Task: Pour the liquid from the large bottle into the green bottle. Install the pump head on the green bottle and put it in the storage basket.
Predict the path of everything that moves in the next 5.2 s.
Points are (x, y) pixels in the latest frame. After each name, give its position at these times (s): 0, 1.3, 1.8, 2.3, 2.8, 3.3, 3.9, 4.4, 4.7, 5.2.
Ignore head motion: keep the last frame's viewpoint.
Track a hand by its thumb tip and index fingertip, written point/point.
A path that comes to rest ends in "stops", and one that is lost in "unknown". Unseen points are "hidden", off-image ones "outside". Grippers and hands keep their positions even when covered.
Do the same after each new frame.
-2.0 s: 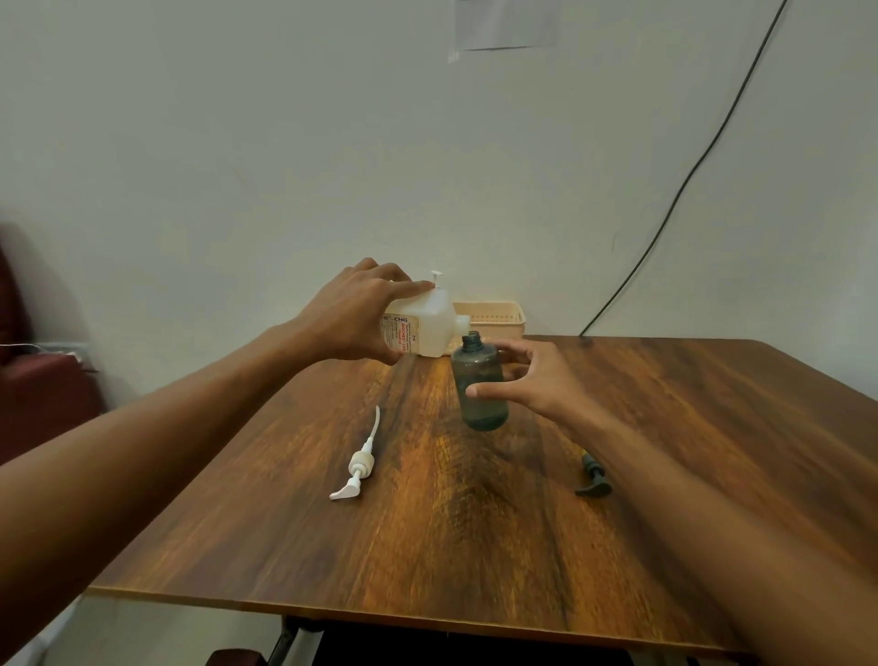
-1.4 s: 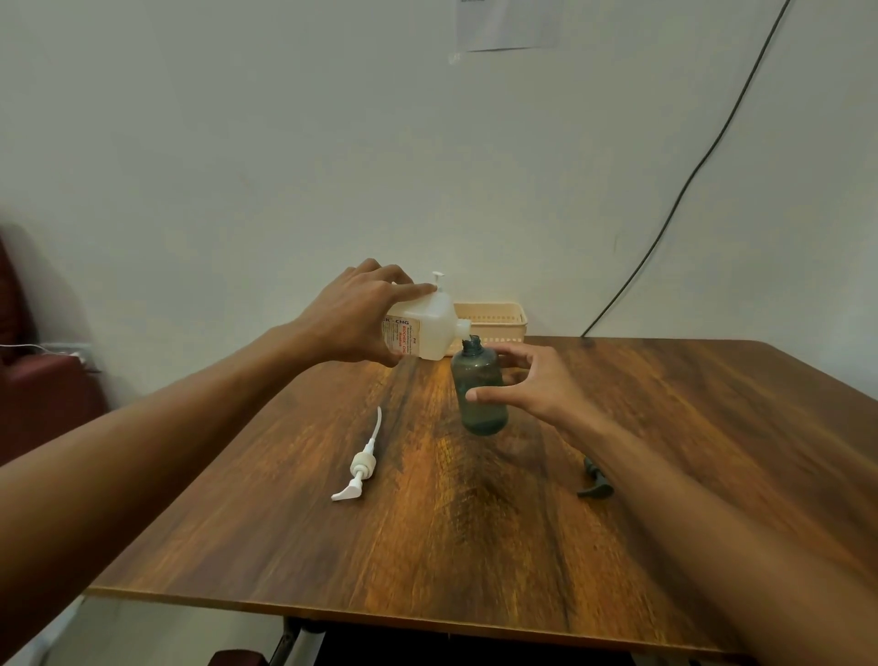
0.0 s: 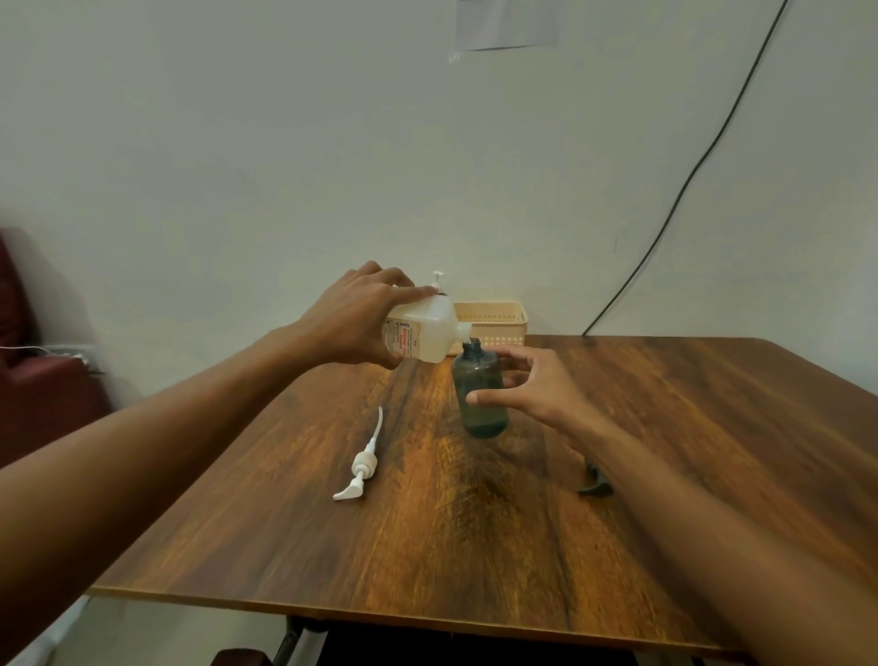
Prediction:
large translucent white bottle: (413, 331) (415, 330) (414, 331) (413, 346) (396, 357) (370, 368) (323, 398) stops
green bottle: (480, 391) (480, 392) (480, 393) (482, 392) (485, 385) (487, 383) (492, 385) (495, 378) (491, 367) (496, 365)
left hand: (411, 357)/(430, 280) (413, 355)/(434, 281) (410, 356)/(433, 282) (416, 370)/(424, 297) (419, 369)/(388, 308) (401, 373)/(359, 330) (348, 404)/(312, 369) (361, 356)/(293, 302) (490, 396)/(455, 316) (515, 381)/(480, 329)
right hand: (472, 392)/(482, 349) (472, 393)/(481, 348) (469, 396)/(482, 352) (472, 393)/(483, 349) (477, 387)/(489, 342) (480, 383)/(496, 338) (487, 387)/(502, 341) (489, 381)/(505, 335) (484, 371)/(500, 322) (493, 368)/(504, 319)

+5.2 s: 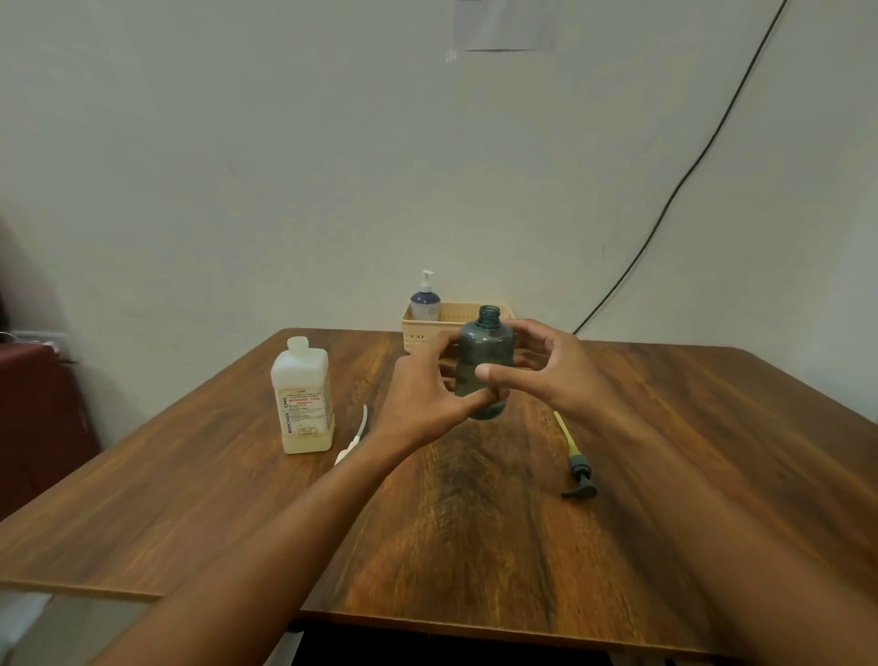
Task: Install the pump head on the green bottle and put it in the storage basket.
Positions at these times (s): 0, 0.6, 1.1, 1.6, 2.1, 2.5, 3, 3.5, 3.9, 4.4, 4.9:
green bottle: (484, 365) (480, 383) (477, 388) (481, 395) (481, 398) (484, 399) (488, 404) (488, 410) (493, 412) stops
dark green pump head with yellow tube: (579, 466) (574, 475) (580, 329) (575, 258) (571, 265) (522, 313) (507, 341) (506, 351) (505, 353) (508, 347) (510, 347)
left hand: (502, 382)/(469, 329) (501, 396)/(463, 345) (495, 403)/(460, 349) (497, 411)/(466, 354) (495, 416)/(466, 358) (497, 419)/(470, 356) (503, 423)/(476, 360) (503, 428)/(478, 366) (509, 427)/(480, 366) (514, 426)/(482, 368) (517, 426)/(486, 364)
right hand: (482, 368)/(493, 320) (587, 466)/(547, 466) (577, 352)/(561, 318) (572, 276)/(563, 247) (569, 285)/(556, 257) (523, 332)/(511, 301) (511, 355)/(496, 330) (503, 366)/(495, 345) (506, 342)/(492, 329) (484, 344)/(489, 328) (486, 357)/(503, 342)

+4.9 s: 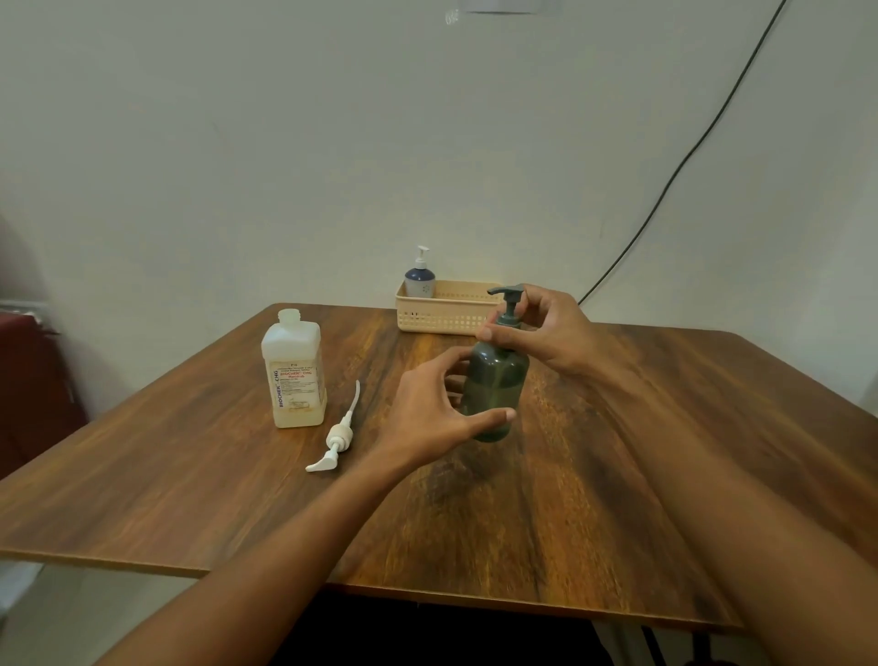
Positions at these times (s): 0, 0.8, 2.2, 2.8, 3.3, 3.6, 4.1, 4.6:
right hand: (482, 332)/(499, 318) (503, 320)/(487, 312) (506, 330)/(491, 322) (502, 335)/(498, 322) (509, 329)/(500, 317) (510, 315)/(493, 302) (507, 319)/(493, 308) (487, 318)/(495, 302)

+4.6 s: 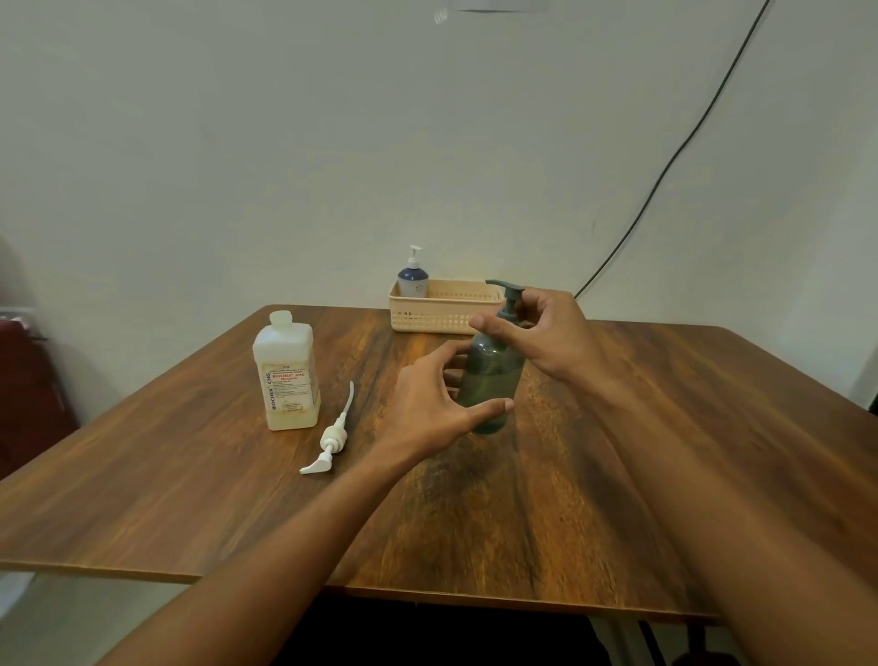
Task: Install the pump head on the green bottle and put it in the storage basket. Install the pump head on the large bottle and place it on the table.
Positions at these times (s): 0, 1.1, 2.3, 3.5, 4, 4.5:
green bottle: (490, 383) (485, 254) (474, 293) stops
dark green pump head with yellow tube: (508, 316) (488, 213) (475, 267) stops
left hand: (512, 397)/(476, 336) (499, 255)/(472, 235) (478, 296)/(465, 285) (499, 286)/(475, 249) (437, 301)/(411, 255) (322, 333)/(278, 285)
right hand: (480, 316)/(488, 300) (508, 237)/(499, 240) (482, 277)/(489, 273) (495, 254)/(497, 242) (451, 283)/(451, 266) (359, 377)/(339, 361)

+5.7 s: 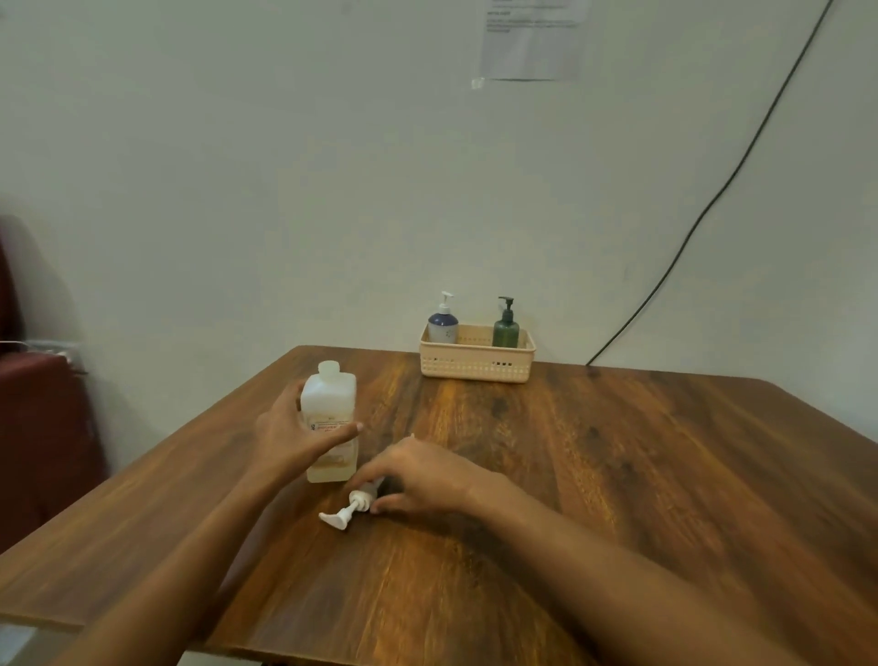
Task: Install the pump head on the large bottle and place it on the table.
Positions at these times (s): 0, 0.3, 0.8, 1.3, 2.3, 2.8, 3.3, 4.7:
large translucent white bottle: (329, 423) (344, 416) (410, 418) (469, 431) (474, 434) (473, 441) (484, 454) (488, 438)
white pump head with tube: (362, 499) (392, 468) (535, 284) (560, 223) (487, 356) (485, 365) (495, 371) (506, 363)
left hand: (360, 424)/(321, 385) (373, 419)/(337, 378) (443, 424)/(407, 363) (501, 440)/(461, 373) (511, 438)/(465, 368) (507, 440)/(466, 371) (515, 451)/(486, 390) (525, 439)/(489, 372)
right hand: (373, 499)/(349, 476) (399, 472)/(380, 448) (534, 301)/(537, 267) (562, 237)/(560, 216) (484, 365)/(484, 337) (485, 371)/(480, 342) (502, 381)/(491, 349) (502, 355)/(501, 348)

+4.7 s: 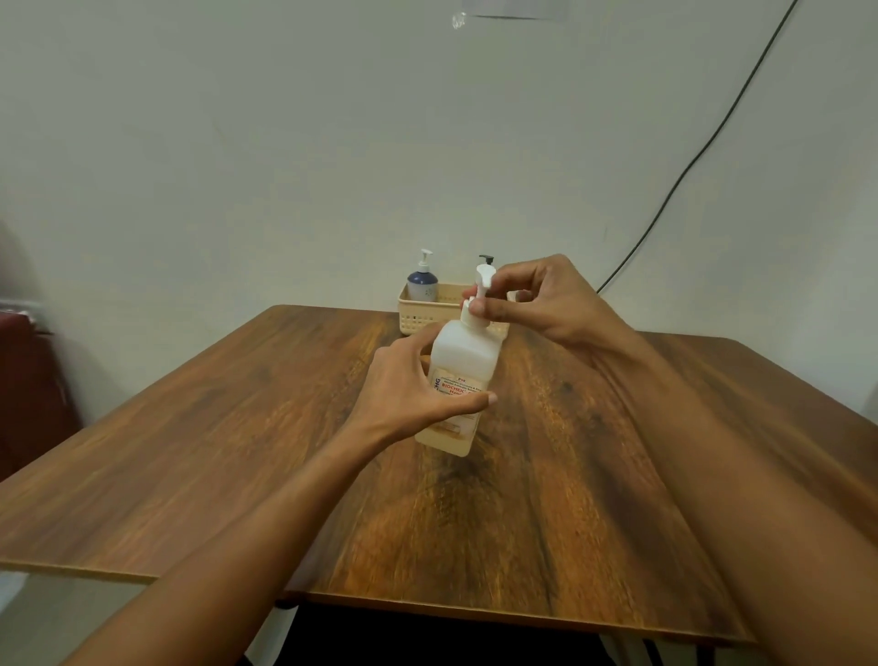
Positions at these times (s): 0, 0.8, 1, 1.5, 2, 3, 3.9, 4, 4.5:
large translucent white bottle: (458, 386) (463, 390) (465, 384) (470, 378) (472, 371) (479, 391) (478, 374) (478, 373) (482, 381)
white pump head with tube: (476, 310) (480, 313) (480, 303) (485, 298) (484, 290) (499, 311) (493, 294) (491, 295) (492, 302)
left hand: (493, 385)/(461, 322) (496, 388)/(466, 322) (498, 381)/(468, 321) (504, 378)/(472, 314) (505, 369)/(477, 313) (516, 389)/(485, 326) (512, 372)/(480, 322) (512, 371)/(481, 320) (516, 379)/(486, 332)
right hand: (472, 302)/(473, 297) (471, 326)/(487, 306) (475, 314)/(480, 277) (477, 303)/(485, 292) (480, 286)/(471, 281) (474, 319)/(509, 309) (482, 298)/(496, 281) (491, 289)/(484, 277) (482, 300)/(495, 294)

